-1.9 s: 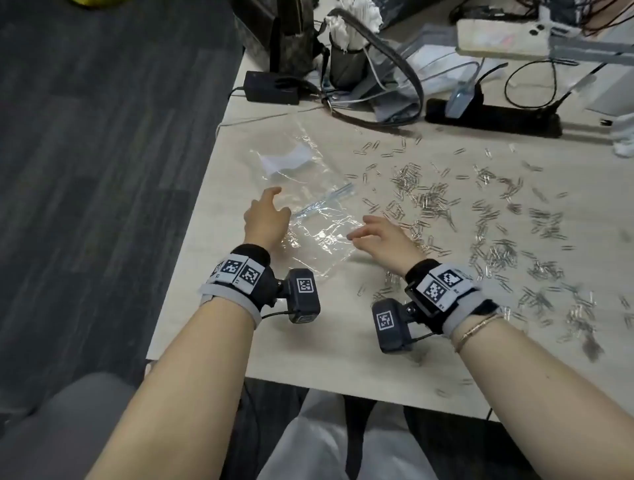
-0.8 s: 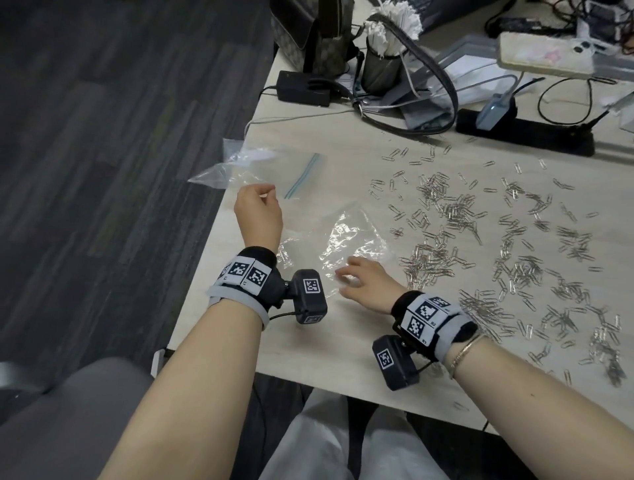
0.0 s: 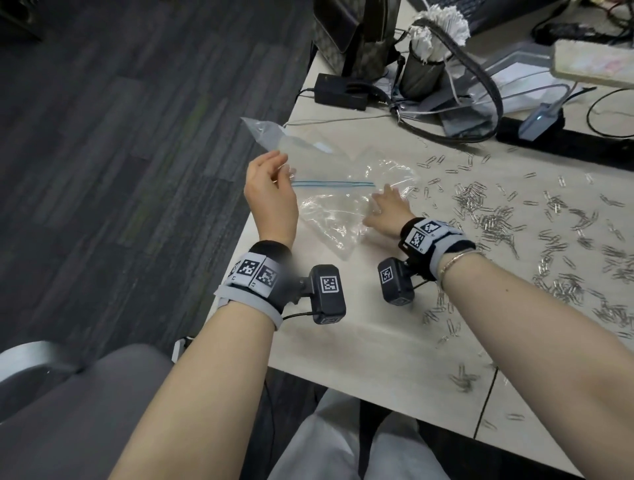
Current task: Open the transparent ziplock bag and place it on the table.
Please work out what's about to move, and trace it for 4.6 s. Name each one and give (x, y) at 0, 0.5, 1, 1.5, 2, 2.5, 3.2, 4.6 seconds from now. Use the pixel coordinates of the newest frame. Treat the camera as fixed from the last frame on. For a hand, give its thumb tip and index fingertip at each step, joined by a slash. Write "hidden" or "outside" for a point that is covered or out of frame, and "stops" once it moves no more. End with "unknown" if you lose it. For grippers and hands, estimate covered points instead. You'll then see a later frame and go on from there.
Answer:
clear ziplock bag with blue seal: (312, 163) (407, 173) (606, 213) outside outside outside outside outside
left hand: (282, 169)/(285, 157) (364, 165)/(366, 149) (536, 236)/(531, 214) outside outside outside outside outside
right hand: (365, 223)/(372, 198) (429, 169)/(409, 190) (628, 235)/outside outside outside outside outside outside

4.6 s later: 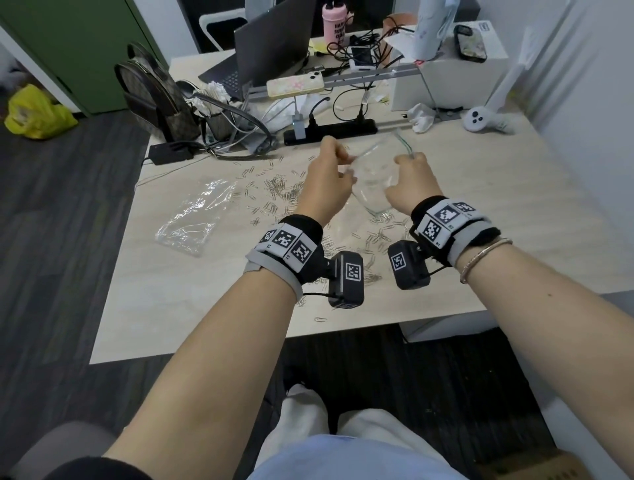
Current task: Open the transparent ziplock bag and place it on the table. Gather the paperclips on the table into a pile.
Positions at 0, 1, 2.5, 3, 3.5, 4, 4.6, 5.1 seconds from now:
clear ziplock bag with blue seal: (376, 173) (331, 170) (187, 133) (192, 138) (186, 144) (178, 159) (168, 155) (171, 153)
bunch of silver paperclips: (342, 226) (342, 226) (342, 226) (321, 255) stops
left hand: (345, 173)/(346, 161) (289, 181)/(297, 170) (193, 165)/(185, 141) (198, 165)/(191, 145) (204, 173)/(184, 153) (196, 188)/(175, 167) (192, 186)/(171, 163) (197, 184)/(175, 162)
right hand: (397, 186)/(395, 165) (370, 182)/(356, 170) (287, 167)/(292, 151) (275, 168)/(283, 152) (268, 167)/(274, 152) (253, 185)/(251, 170) (238, 189)/(237, 173) (263, 167)/(266, 157)

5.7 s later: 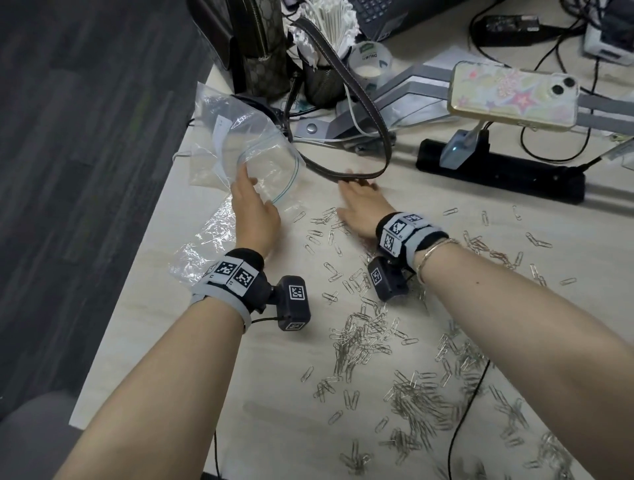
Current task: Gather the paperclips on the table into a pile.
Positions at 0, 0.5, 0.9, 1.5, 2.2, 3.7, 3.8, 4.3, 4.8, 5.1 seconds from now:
clear ziplock bag with blue seal: (243, 142) (237, 144) (228, 146) (205, 169) (224, 184) (289, 205) (304, 202) (408, 247) (473, 273) (458, 277)
bunch of silver paperclips: (391, 332) (389, 339) (389, 335) (391, 353) (425, 309) (440, 347) (445, 358) (442, 398) (436, 348) (433, 355)
left hand: (265, 204)/(244, 158) (249, 207)/(229, 157) (242, 212)/(221, 164) (231, 240)/(196, 193) (244, 259)/(219, 209) (284, 277)/(272, 223) (297, 278)/(288, 224) (382, 320)/(395, 272) (421, 334)/(450, 303) (424, 332)/(445, 306)
right hand: (340, 209)/(342, 180) (330, 216)/(347, 183) (315, 210)/(325, 179) (311, 255)/(312, 217) (316, 331)/(308, 291) (340, 338)/(351, 296) (364, 333)/(380, 292) (537, 399)/(563, 362) (627, 449)/outside (560, 403)/(595, 387)

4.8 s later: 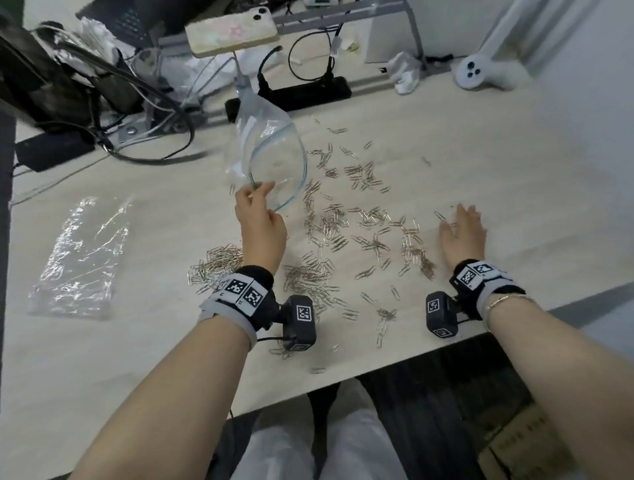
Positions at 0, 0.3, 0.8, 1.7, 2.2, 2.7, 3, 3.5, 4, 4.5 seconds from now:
clear ziplock bag with blue seal: (266, 150) (264, 162) (266, 171) (251, 165) (220, 146) (191, 154) (188, 155) (172, 160) (177, 170) (210, 166)
bunch of silver paperclips: (325, 247) (322, 251) (319, 250) (316, 241) (319, 245) (308, 257) (301, 253) (302, 258) (291, 263) (299, 260)
left hand: (265, 216)/(270, 183) (270, 216)/(274, 191) (281, 220)/(274, 196) (274, 207)/(260, 184) (233, 189)/(220, 163) (193, 188)/(171, 163) (195, 188)/(168, 164) (177, 193)/(147, 170) (181, 205)/(150, 180) (214, 208)/(193, 181)
right hand: (444, 222)/(459, 205) (399, 222)/(415, 200) (343, 242)/(345, 212) (329, 231)/(329, 201) (352, 151)/(365, 130) (284, 142)/(291, 123) (257, 199)/(253, 175) (263, 152)/(267, 128) (230, 241)/(219, 216) (285, 217)/(276, 188)

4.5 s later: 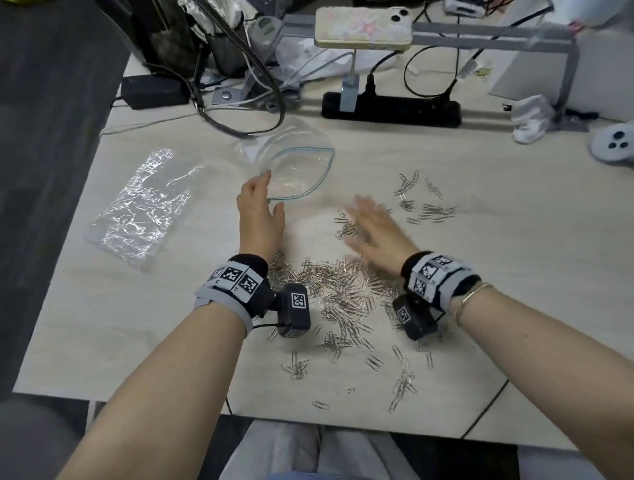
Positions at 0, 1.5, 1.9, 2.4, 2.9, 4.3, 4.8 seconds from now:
clear ziplock bag with blue seal: (289, 160) (296, 170) (299, 172) (299, 194) (263, 206) (224, 220) (156, 211)
bunch of silver paperclips: (342, 287) (343, 285) (328, 287) (336, 288) (310, 281) (296, 284) (291, 283)
left hand: (278, 204)/(268, 170) (284, 216)/(278, 184) (285, 219)/(279, 186) (286, 243)/(276, 208) (253, 257)/(240, 221) (216, 273)/(203, 237) (159, 269)/(133, 231)
right hand: (344, 239)/(346, 204) (407, 198)/(425, 181) (339, 250)/(348, 220) (391, 264)/(406, 232) (321, 297)/(339, 262) (310, 308)/(338, 276) (302, 261)/(322, 232)

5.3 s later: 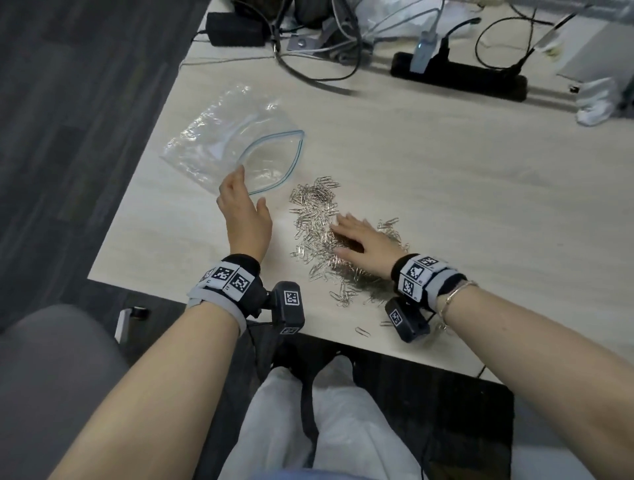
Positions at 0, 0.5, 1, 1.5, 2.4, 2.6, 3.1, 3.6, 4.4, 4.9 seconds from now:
clear ziplock bag with blue seal: (256, 146) (244, 151) (249, 166) (285, 167) (292, 174) (298, 175) (323, 183) (345, 192) (344, 201) (359, 217)
bunch of silver paperclips: (332, 238) (331, 241) (341, 266) (352, 282) (334, 288) (339, 282) (338, 286) (351, 287) (351, 299) (361, 311)
left hand: (259, 199)/(239, 166) (250, 205)/(228, 173) (257, 216)/(237, 186) (281, 218)/(266, 185) (279, 221)/(273, 186) (280, 219)/(275, 184) (304, 224)/(303, 189) (320, 230)/(322, 195) (316, 237)/(318, 201) (326, 241)/(331, 210)
right hand: (334, 248)/(330, 221) (310, 195)/(313, 171) (303, 261)/(293, 238) (366, 235)/(374, 204) (349, 248)/(364, 220) (375, 239)/(398, 222) (386, 258)/(414, 236) (410, 282)/(439, 271) (353, 326)/(416, 302) (396, 316)/(438, 298)

